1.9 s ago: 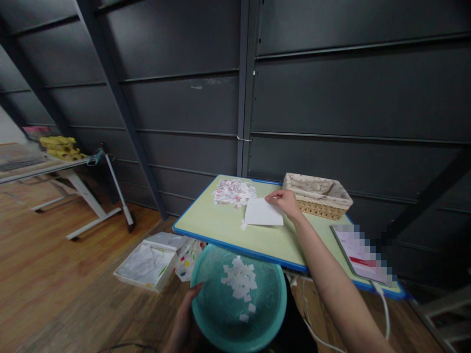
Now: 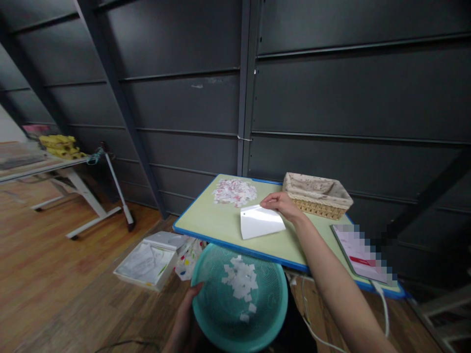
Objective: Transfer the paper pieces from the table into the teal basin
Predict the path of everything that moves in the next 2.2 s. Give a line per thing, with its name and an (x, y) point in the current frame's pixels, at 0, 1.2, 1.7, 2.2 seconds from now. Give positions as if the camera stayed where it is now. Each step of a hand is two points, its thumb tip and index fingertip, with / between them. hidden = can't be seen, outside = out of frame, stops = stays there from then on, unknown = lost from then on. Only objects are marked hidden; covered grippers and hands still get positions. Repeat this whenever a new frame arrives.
white plastic scraper card: (261, 223) (262, 195) (270, 197) (262, 199)
right hand: (262, 207)/(262, 206) (271, 188)/(270, 189) (282, 185)/(279, 186) (274, 192)/(272, 193)

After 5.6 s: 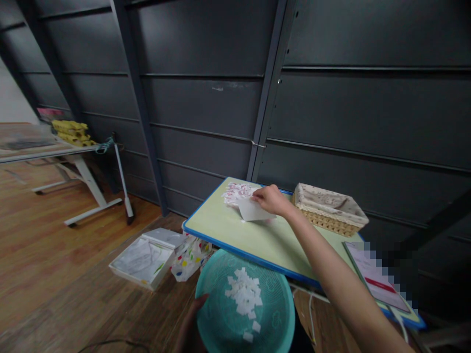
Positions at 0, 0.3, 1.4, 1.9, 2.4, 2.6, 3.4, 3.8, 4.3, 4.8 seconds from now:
white plastic scraper card: (255, 210) (258, 209) (269, 207) (266, 204) (260, 208) stops
left hand: (212, 299)/(204, 286) (213, 300)/(208, 291) (212, 283)/(212, 273) (209, 286)/(208, 275) (211, 293)/(213, 287) (213, 293)/(213, 289) (215, 295)/(220, 289) (215, 295)/(221, 290) (215, 294)/(220, 292) (216, 297)/(217, 294)

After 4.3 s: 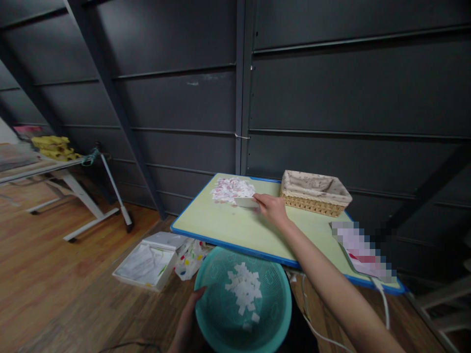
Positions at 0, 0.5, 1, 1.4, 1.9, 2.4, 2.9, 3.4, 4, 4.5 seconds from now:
white plastic scraper card: (247, 202) (249, 202) (250, 204) (252, 204) (251, 206) (251, 223) (251, 199) (253, 203) (256, 211) (256, 207)
small white paper piece: hidden hidden hidden hidden (240, 217) (234, 242) hidden hidden hidden hidden
left hand: (208, 289)/(216, 286) (210, 291)/(213, 288) (209, 290)/(216, 284) (210, 289)/(211, 287) (208, 289)/(215, 284) (206, 285)/(211, 280) stops
right hand: (256, 200)/(252, 198) (259, 199)/(254, 197) (260, 196)/(256, 194) (261, 195)/(256, 194) (262, 195)/(257, 195) (254, 202)/(252, 208) (260, 194)/(257, 194) (263, 194)/(259, 194) stops

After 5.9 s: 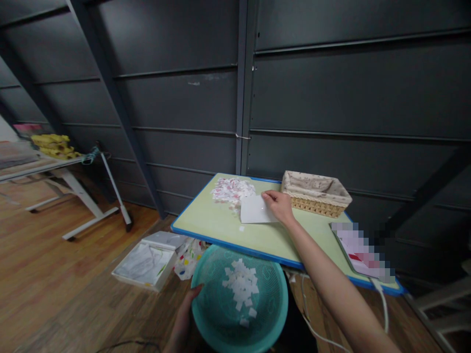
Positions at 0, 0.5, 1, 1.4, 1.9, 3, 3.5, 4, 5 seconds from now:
white plastic scraper card: (258, 210) (260, 210) (260, 210) (261, 205) (259, 219) (255, 225) (264, 210) (262, 213) (265, 218)
small white paper piece: (241, 228) (241, 228) (241, 228) (241, 228) (243, 236) (239, 248) hidden hidden hidden
small white paper piece: hidden hidden hidden hidden hidden hidden (243, 225) (242, 225) (246, 239)
right hand: (265, 195)/(260, 197) (266, 194)/(262, 197) (267, 194)/(263, 197) (269, 192)/(266, 194) (262, 201)/(259, 205) (255, 206)/(255, 211) (268, 195)/(266, 198) (266, 197)/(263, 200) (265, 203)/(266, 208)

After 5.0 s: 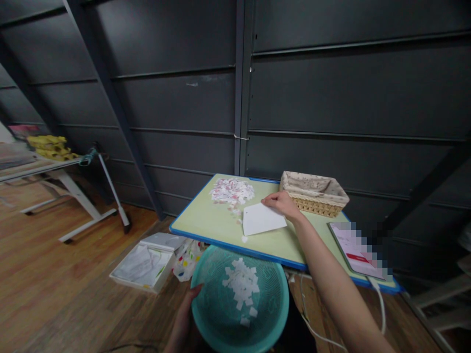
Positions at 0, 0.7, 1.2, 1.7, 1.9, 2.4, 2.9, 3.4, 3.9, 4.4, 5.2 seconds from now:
white plastic scraper card: (263, 219) (258, 211) (267, 214) (267, 215) (262, 211) (260, 213) (259, 216) (254, 211) stops
right hand: (263, 203)/(264, 208) (261, 198)/(260, 202) (270, 199)/(269, 203) (268, 200)/(269, 205) (266, 197)/(266, 202) (266, 199)/(263, 202) (263, 201)/(262, 205) (261, 196)/(259, 200) stops

